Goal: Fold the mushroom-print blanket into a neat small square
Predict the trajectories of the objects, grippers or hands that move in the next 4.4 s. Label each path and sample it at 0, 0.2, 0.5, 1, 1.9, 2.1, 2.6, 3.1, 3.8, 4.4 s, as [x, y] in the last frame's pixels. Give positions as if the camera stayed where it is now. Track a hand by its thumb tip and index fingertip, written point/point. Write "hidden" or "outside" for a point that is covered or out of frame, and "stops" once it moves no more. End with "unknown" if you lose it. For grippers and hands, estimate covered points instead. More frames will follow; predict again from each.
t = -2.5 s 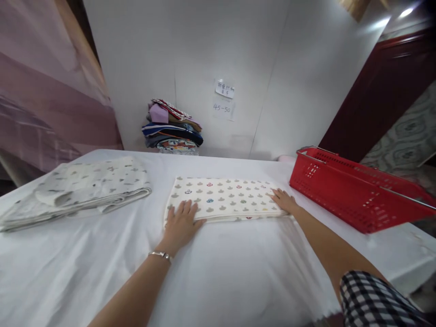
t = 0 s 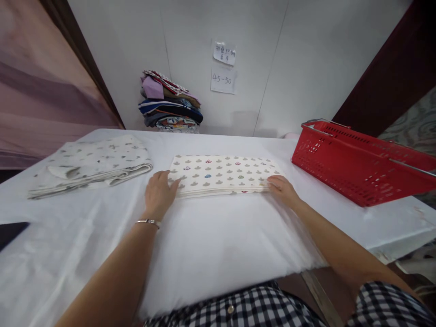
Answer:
left hand: [179, 180]/[172, 172] [195, 186]/[196, 184] [200, 190]/[201, 190] [199, 190]/[199, 189] [199, 188]/[199, 191] [198, 188]/[199, 191] [197, 191]/[196, 195] [184, 184]/[179, 193] [173, 182]/[169, 180] [172, 187]/[170, 182]
right hand: [269, 184]/[266, 181] [259, 186]/[255, 186] [255, 186]/[251, 188] [256, 189]/[253, 192] [241, 186]/[237, 189] [241, 187]/[238, 190] [242, 189]/[236, 189] [267, 188]/[263, 186] [279, 179]/[276, 184] [262, 176]/[261, 171]

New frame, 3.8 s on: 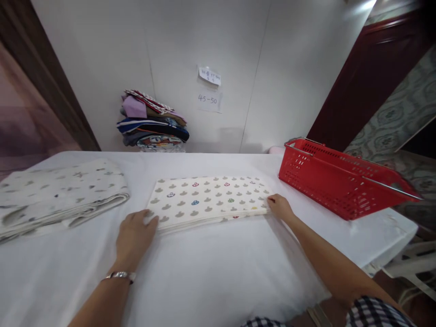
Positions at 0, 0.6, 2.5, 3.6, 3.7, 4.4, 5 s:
left hand: [155, 215]/[150, 212] [154, 221]/[151, 215] [151, 188]/[153, 191] [147, 242]/[145, 239] [147, 242]/[146, 239] [149, 238]/[148, 244] [141, 243]/[142, 246]
right hand: [269, 199]/[267, 204] [253, 196]/[251, 190] [267, 188]/[271, 183] [150, 236]/[147, 237] [150, 236]/[148, 237] [150, 232]/[148, 237] [151, 238]/[146, 238]

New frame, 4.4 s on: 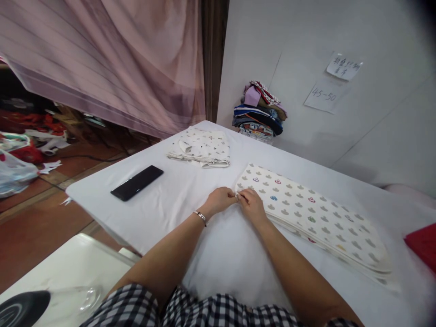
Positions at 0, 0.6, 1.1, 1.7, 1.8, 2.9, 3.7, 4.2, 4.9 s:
left hand: [237, 199]/[234, 202] [231, 198]/[230, 201] [236, 195]/[227, 201] [232, 197]/[230, 200] [232, 197]/[230, 200] [237, 198]/[238, 198] [245, 200]/[245, 202] stops
right hand: [239, 195]/[236, 197] [237, 199]/[234, 197] [238, 199]/[234, 197] [241, 202]/[240, 198] [242, 202]/[240, 200] [272, 217]/[267, 212] [280, 214]/[275, 216] stops

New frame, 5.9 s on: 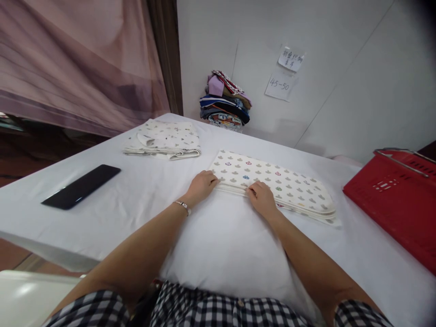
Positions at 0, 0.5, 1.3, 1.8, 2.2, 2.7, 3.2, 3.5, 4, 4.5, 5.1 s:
left hand: [218, 180]/[217, 186] [220, 181]/[221, 184] [233, 187]/[234, 192] [233, 187]/[235, 191] [232, 188]/[233, 192] [229, 186]/[232, 188] [234, 188]/[236, 191] [234, 187]/[236, 191] [232, 188]/[235, 190] [230, 186]/[232, 186] [227, 188]/[230, 188]

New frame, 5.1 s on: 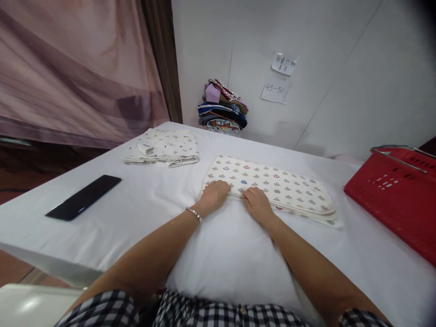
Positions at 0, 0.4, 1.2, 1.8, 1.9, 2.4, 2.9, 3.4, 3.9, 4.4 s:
left hand: [225, 192]/[229, 192] [224, 192]/[228, 193] [235, 191]/[237, 192] stops
right hand: [244, 196]/[242, 198] [244, 195]/[242, 198] [279, 202]/[274, 200] [287, 202]/[283, 204] [287, 202]/[282, 204] [288, 205]/[284, 207] [288, 203]/[283, 204] [289, 203]/[283, 205] [288, 204]/[281, 206] [284, 204]/[281, 207]

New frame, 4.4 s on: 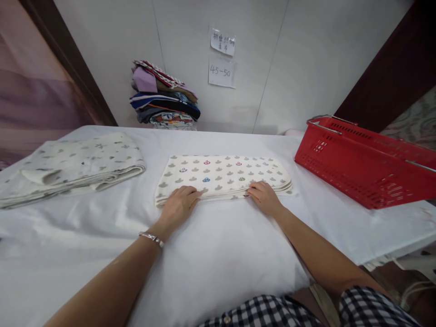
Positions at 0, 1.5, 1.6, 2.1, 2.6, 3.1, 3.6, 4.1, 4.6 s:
left hand: [198, 198]/[202, 195] [198, 198]/[202, 194] [198, 197]/[201, 194] [198, 197]/[200, 195] [197, 198]/[201, 192] [250, 194]/[249, 193] stops
right hand: [249, 192]/[248, 196] [252, 192]/[250, 196] [253, 191]/[250, 195] [253, 193]/[248, 196] [251, 192]/[248, 196] [252, 192]/[249, 193] [284, 185]/[282, 186] [293, 178]/[290, 181] [288, 185]/[282, 182]

